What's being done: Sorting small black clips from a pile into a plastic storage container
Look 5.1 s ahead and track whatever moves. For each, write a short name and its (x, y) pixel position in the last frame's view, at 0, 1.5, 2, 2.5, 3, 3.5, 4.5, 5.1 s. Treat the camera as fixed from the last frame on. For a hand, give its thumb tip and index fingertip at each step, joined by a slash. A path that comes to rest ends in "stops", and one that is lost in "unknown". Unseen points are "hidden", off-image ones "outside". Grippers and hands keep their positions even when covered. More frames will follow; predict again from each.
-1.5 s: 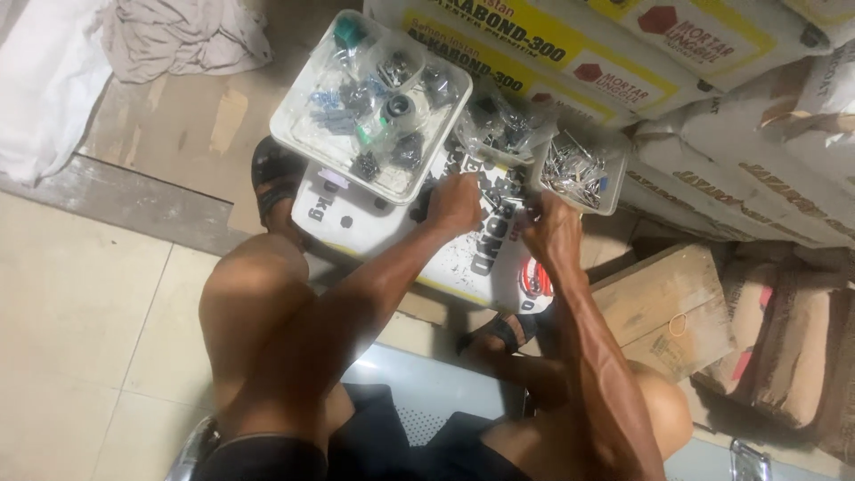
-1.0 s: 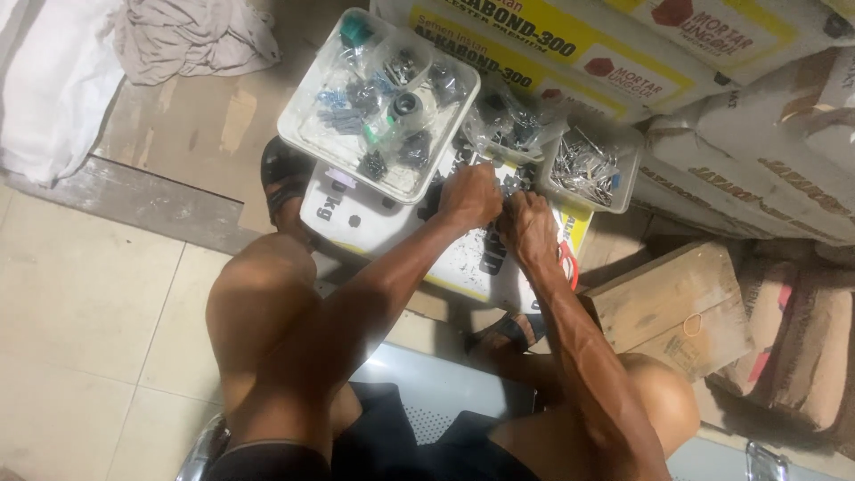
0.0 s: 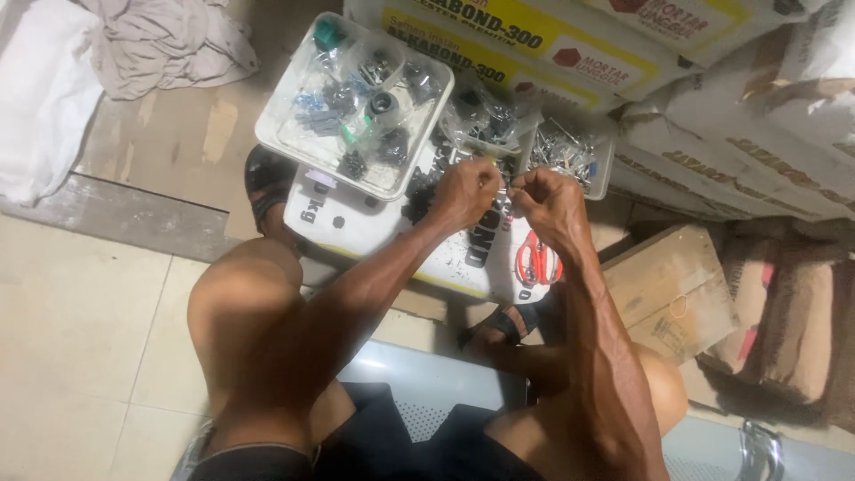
small black clip: (509, 191) (495, 178) (500, 177) (509, 188) (513, 186) hidden hidden hidden
left hand: (499, 185)/(497, 191) (484, 175)/(477, 182) (484, 182)/(497, 170) (499, 188)/(498, 200) (498, 185)/(493, 167) (452, 188)/(448, 180) (458, 197)/(457, 202) (479, 193)/(485, 191)
right hand: (510, 196)/(511, 190) (489, 217)/(487, 192) (513, 179)/(512, 170) (510, 189)/(516, 179) (514, 194)/(520, 180) (501, 220)/(505, 208) (515, 197)/(516, 209) (505, 202)/(498, 197)

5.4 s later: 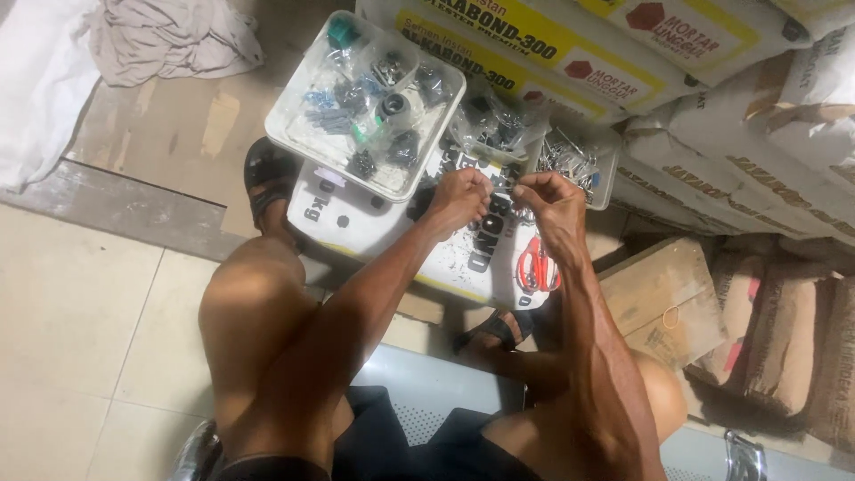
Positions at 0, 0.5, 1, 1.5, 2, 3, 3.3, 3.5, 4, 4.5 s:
small black clip: hidden hidden hidden hidden hidden (543, 198) (523, 205) (521, 187) (527, 202) hidden
left hand: (486, 189)/(490, 190) (501, 175)/(496, 173) (486, 181)/(485, 190) (483, 199)/(483, 190) (489, 201)/(488, 196) (517, 203)/(518, 208) (508, 216)/(511, 221) (514, 185)/(517, 167) (518, 203)/(515, 200) (469, 194)/(472, 194)
right hand: (514, 191)/(520, 182) (521, 192)/(523, 187) (515, 208)/(519, 203) (517, 207)/(516, 200) (512, 190)/(509, 203) (556, 206)/(557, 193) (528, 216)/(529, 208) (536, 193)/(532, 189) (525, 209)/(529, 193) (522, 217)/(521, 210)

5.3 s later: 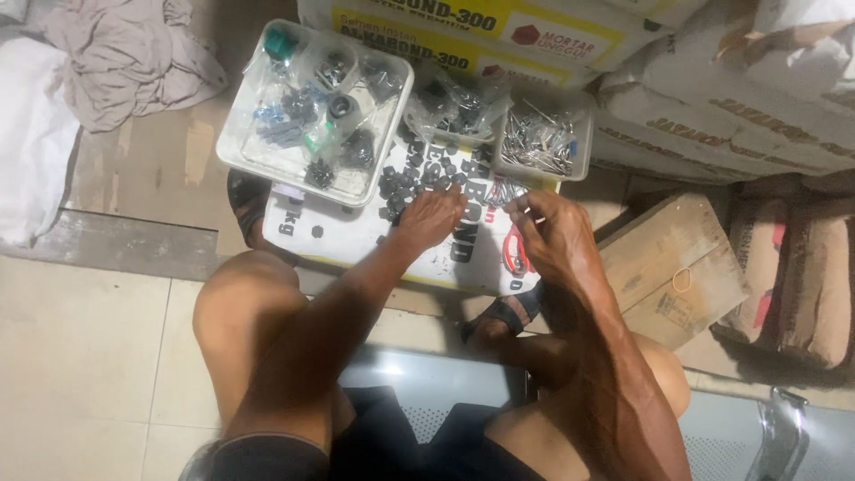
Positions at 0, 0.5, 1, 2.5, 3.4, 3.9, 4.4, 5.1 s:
left hand: (452, 204)/(448, 212) (457, 166)/(466, 152) (453, 165)/(456, 158) (456, 179)/(461, 174) (437, 205)/(445, 201) (449, 203)/(445, 202) (444, 190)/(448, 176) (449, 173)/(451, 164)
right hand: (514, 214)/(513, 216) (497, 195)/(490, 185) (472, 189)/(468, 170) (468, 185)/(462, 175) (489, 201)/(488, 192) (487, 209)/(484, 205) (501, 210)/(496, 201) (477, 198)/(471, 179)

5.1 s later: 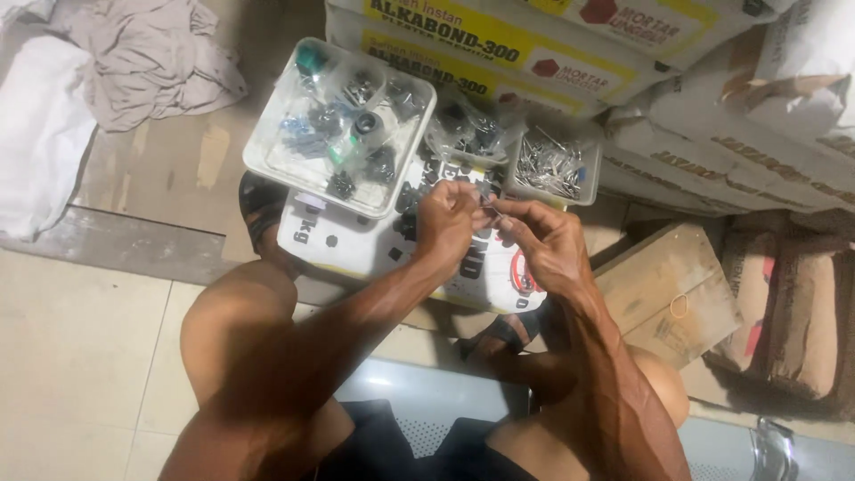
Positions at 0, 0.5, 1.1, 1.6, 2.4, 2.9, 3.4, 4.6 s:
small black clip: hidden hidden hidden hidden (461, 192) (476, 204) (485, 198) hidden
left hand: (472, 195)/(473, 186) (476, 199)/(485, 201) (454, 231)/(454, 232) (452, 235)/(450, 238) (466, 200)/(462, 182) (467, 197)/(469, 191) (481, 197)/(487, 197) (445, 226)/(446, 233)
right hand: (503, 220)/(497, 202) (493, 210)/(498, 194) (495, 218)/(494, 211) (514, 230)/(509, 228) (495, 222)/(491, 212) (487, 216)/(479, 204) (492, 203)/(489, 194) (505, 227)/(501, 225)

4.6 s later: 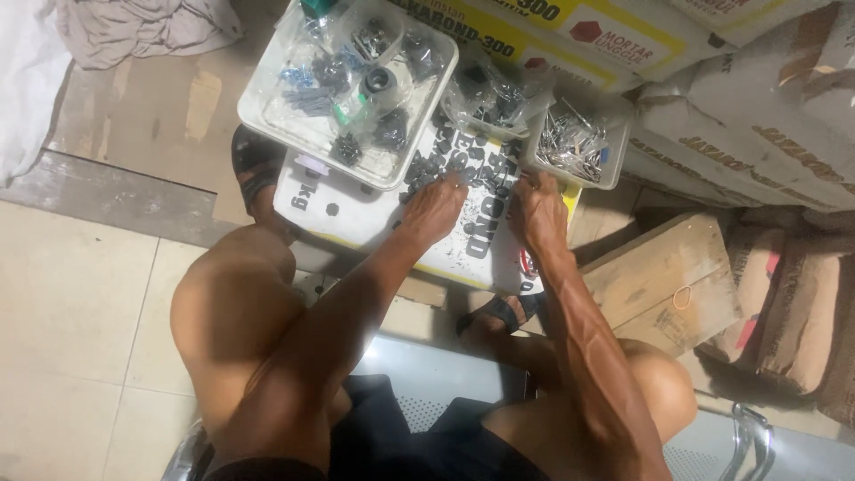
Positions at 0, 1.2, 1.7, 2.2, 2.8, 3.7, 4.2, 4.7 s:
small black clip: hidden (486, 188) (510, 173) hidden hidden hidden hidden hidden
small black clip: hidden hidden hidden hidden hidden (467, 174) (485, 189) hidden
left hand: (454, 198)/(455, 204) (476, 174)/(478, 180) (499, 171)/(507, 177) (457, 190)/(453, 184) (458, 185)/(460, 183) (465, 171)/(468, 175) (478, 180)/(481, 182) (462, 171)/(469, 173)
right hand: (518, 202)/(514, 200) (498, 201)/(494, 193) (513, 185)/(522, 167) (491, 195)/(494, 195) (517, 214)/(515, 203) (493, 205)/(489, 188) (491, 205)/(487, 189) (507, 192)/(510, 191)

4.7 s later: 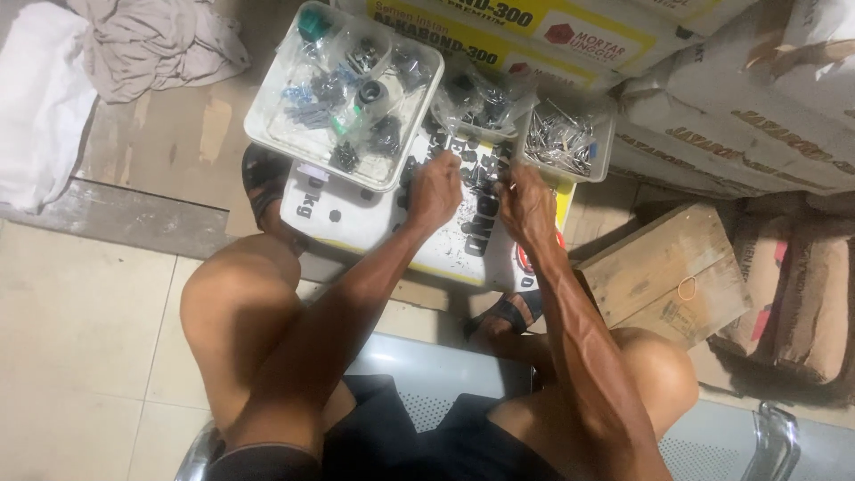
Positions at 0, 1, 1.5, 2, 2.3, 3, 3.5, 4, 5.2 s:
left hand: (454, 170)/(462, 172) (440, 166)/(441, 163) (459, 180)/(462, 183) (467, 173)/(471, 168) (470, 173)/(474, 169) (453, 175)/(456, 178) (435, 186)/(437, 188) (440, 189)/(441, 190) (484, 172)/(481, 161)
right hand: (499, 187)/(502, 186) (518, 206)/(519, 200) (520, 216)/(521, 206) (485, 202)/(481, 192) (487, 196)/(482, 188) (503, 197)/(504, 195) (531, 205)/(528, 198) (516, 218)/(508, 212) (524, 210)/(520, 190)

